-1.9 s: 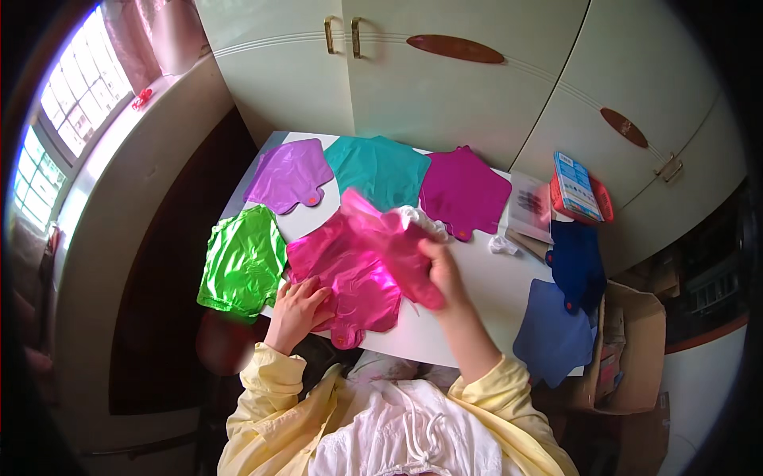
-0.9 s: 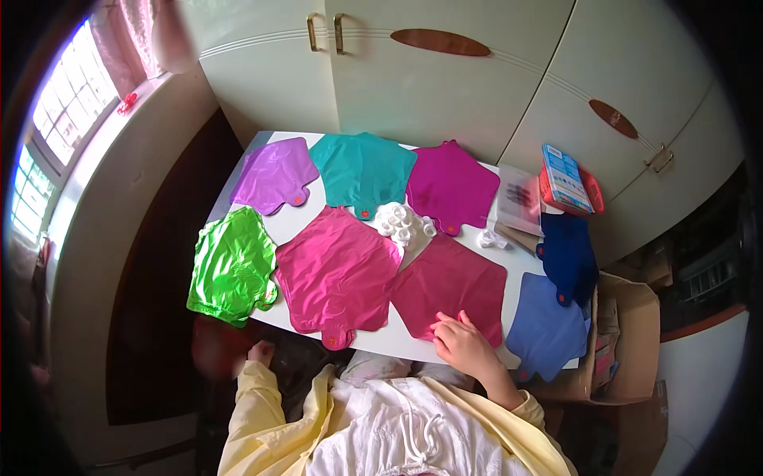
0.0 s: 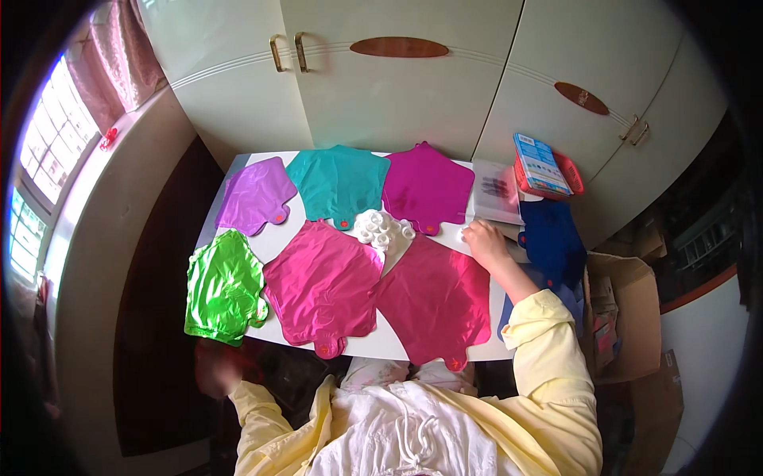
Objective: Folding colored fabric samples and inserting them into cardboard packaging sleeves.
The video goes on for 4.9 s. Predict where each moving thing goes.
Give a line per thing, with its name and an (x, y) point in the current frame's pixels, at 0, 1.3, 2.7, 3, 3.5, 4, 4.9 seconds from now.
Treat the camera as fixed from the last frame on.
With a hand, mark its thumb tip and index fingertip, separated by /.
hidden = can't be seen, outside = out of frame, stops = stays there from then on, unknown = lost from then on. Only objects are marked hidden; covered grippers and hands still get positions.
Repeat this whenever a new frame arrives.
stack of foil sheets with gray-blue top: (525, 297) (582, 311) (661, 259) (610, 262) (593, 257) (621, 241) (431, 173)
left hand: (228, 359)/(223, 354) (432, 356)/(442, 327) (512, 329)/(521, 288) (472, 333)/(474, 287) (462, 328)/(475, 294) (472, 315)/(484, 283) (391, 233)/(395, 225)
right hand: (466, 238)/(467, 235) (514, 336)/(518, 333) (622, 249)/(622, 242) (547, 264)/(547, 266) (532, 256)/(536, 258) (622, 238)/(622, 237) (405, 209)/(408, 209)

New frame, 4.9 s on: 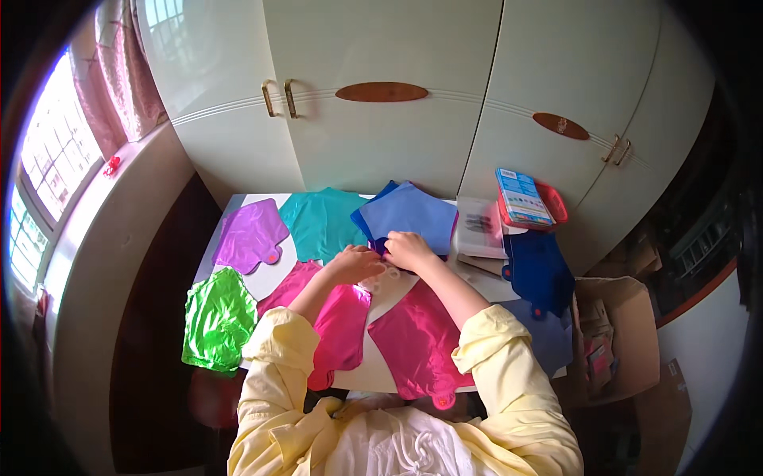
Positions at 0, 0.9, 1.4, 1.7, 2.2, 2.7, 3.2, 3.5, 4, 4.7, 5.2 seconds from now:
stack of foil sheets with gray-blue top: (408, 217) (415, 210) (468, 170) (504, 147) (350, 201) (332, 217) (329, 220) (326, 220) (326, 190) (332, 140) (267, 227)
left hand: (377, 273)/(381, 266) (380, 258)/(388, 256) (395, 268)/(398, 259) (398, 270)/(399, 261) (306, 252)/(306, 246) (301, 258)/(306, 259) (293, 255)/(298, 250) (297, 254)/(298, 248) (316, 265)/(317, 255) (312, 267)/(307, 250) (256, 285)/(242, 266)
right hand: (389, 250)/(393, 250) (410, 223)/(412, 227) (501, 148)/(503, 161) (513, 116)/(518, 120) (338, 204)/(339, 205) (314, 261)/(317, 253) (315, 254)/(318, 255) (312, 249)/(314, 246) (341, 196)/(348, 194) (346, 132)/(338, 124) (258, 262)/(261, 261)

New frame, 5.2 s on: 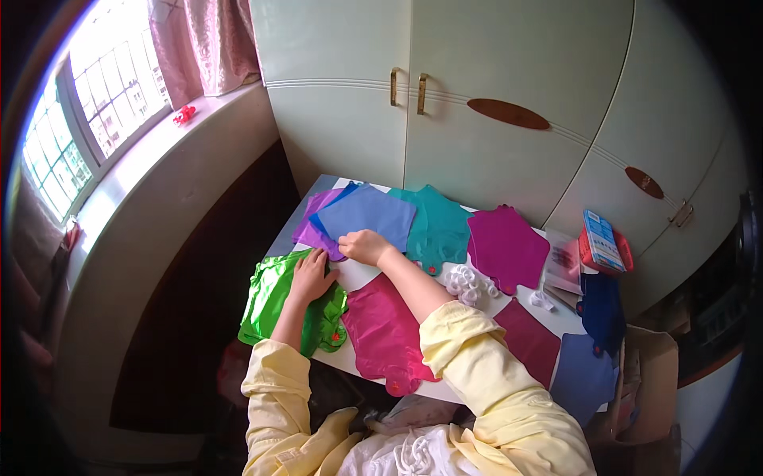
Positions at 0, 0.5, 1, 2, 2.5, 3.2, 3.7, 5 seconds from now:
stack of foil sheets with gray-blue top: (364, 217) (347, 217) (348, 217) (364, 145) (305, 280) (300, 291) (294, 292) (290, 297)
left hand: (338, 273)/(325, 250) (338, 273)/(323, 250) (340, 272)/(338, 254) (337, 273)/(327, 251) (294, 315)/(293, 303) (295, 321)/(294, 326) (290, 329)/(290, 334) (299, 358)/(295, 349)
right hand: (346, 250)/(350, 250) (339, 250)/(341, 248) (344, 230)/(350, 228) (385, 143)/(381, 136) (315, 325)/(311, 324) (316, 344)/(308, 344) (311, 348)/(306, 347) (307, 342)/(306, 336)

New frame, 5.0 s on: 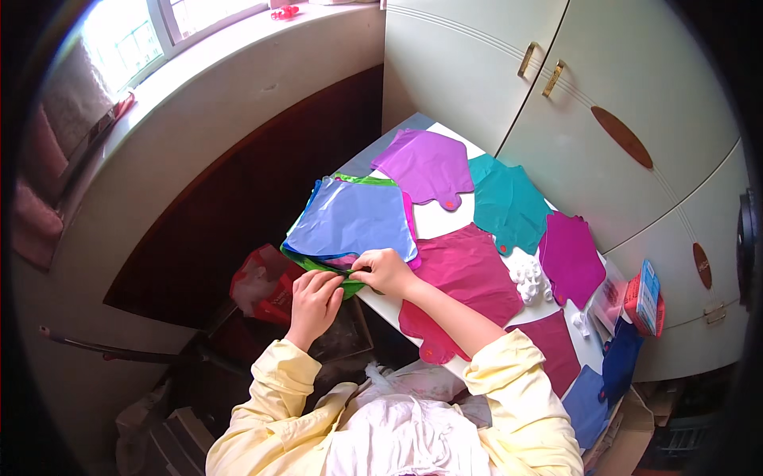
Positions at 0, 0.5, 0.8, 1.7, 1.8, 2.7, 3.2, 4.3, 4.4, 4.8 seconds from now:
stack of foil sheets with gray-blue top: (353, 221) (357, 206) (403, 150) (398, 317) (394, 313) (390, 326) (485, 373) (499, 403) (514, 395) (529, 355)
left hand: (340, 289)/(340, 278) (348, 281)/(340, 250) (350, 281)/(342, 249) (363, 349)/(361, 346) (361, 347)/(368, 345) (371, 350)/(376, 336) (438, 396)/(446, 381) (454, 413)/(464, 399) (468, 401)/(476, 387) (490, 388)/(496, 358)
right hand: (353, 275)/(354, 268) (369, 231)/(370, 224) (438, 155)/(441, 151) (379, 392)/(375, 378) (378, 407)/(378, 385) (458, 371)/(478, 342) (521, 406)/(523, 386) (547, 406)/(551, 397) (560, 400)/(569, 389) (571, 358)/(581, 346)

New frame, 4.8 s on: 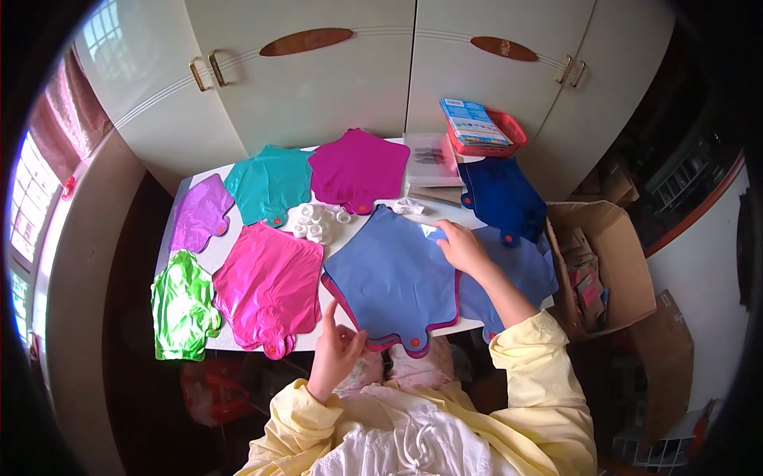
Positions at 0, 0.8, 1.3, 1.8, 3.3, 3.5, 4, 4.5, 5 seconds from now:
stack of foil sheets with gray-blue top: (392, 276) (384, 308) (379, 305) (383, 297) (382, 301) (382, 304) (380, 303) (384, 305) (385, 309)
left hand: (363, 336)/(343, 308) (387, 366)/(402, 362) (396, 354)/(409, 361) (392, 355)/(404, 364) (379, 345)/(400, 348) (378, 344)/(400, 348) (388, 356)/(403, 361) (379, 344)/(404, 352) (394, 360)/(411, 365)
right hand: (436, 242)/(437, 224) (425, 274)/(422, 250) (412, 273)/(401, 253) (400, 241)/(392, 240) (378, 254)/(378, 249) (381, 261)/(377, 252) (365, 231)/(364, 229) (369, 236)/(372, 236) (370, 242)/(372, 242)

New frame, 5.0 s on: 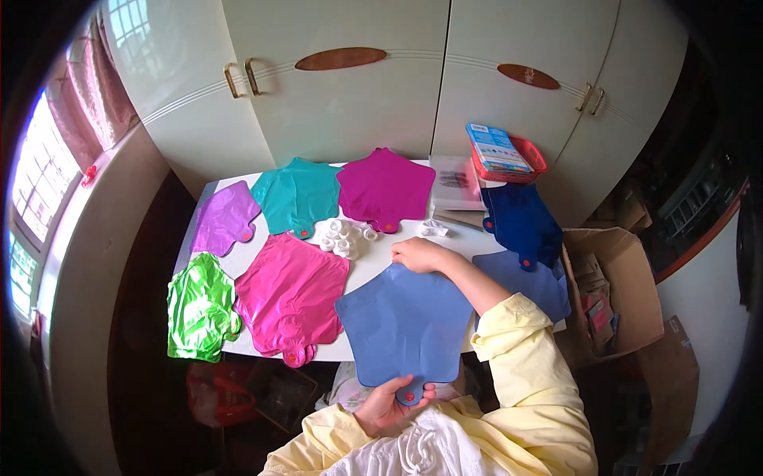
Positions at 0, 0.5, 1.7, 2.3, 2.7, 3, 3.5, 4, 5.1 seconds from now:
stack of foil sheets with gray-blue top: (404, 325) (403, 321) (411, 304) (407, 294) (405, 297) (411, 303) (411, 308) (406, 299) (409, 298)
left hand: (410, 375)/(426, 380) (405, 369)/(418, 379) (416, 350)/(426, 358) (415, 342)/(425, 351) (417, 345)/(425, 353) (416, 354)/(423, 362) (407, 348)/(420, 359) (407, 342)/(419, 357) (375, 307)/(357, 301)
right hand: (393, 259)/(394, 260) (391, 247)/(402, 251) (419, 253)/(423, 251) (432, 268)/(436, 250) (409, 252)/(400, 240) (399, 236)/(393, 236) (403, 237)/(408, 241) (392, 292)/(393, 280) (392, 279)/(390, 256)

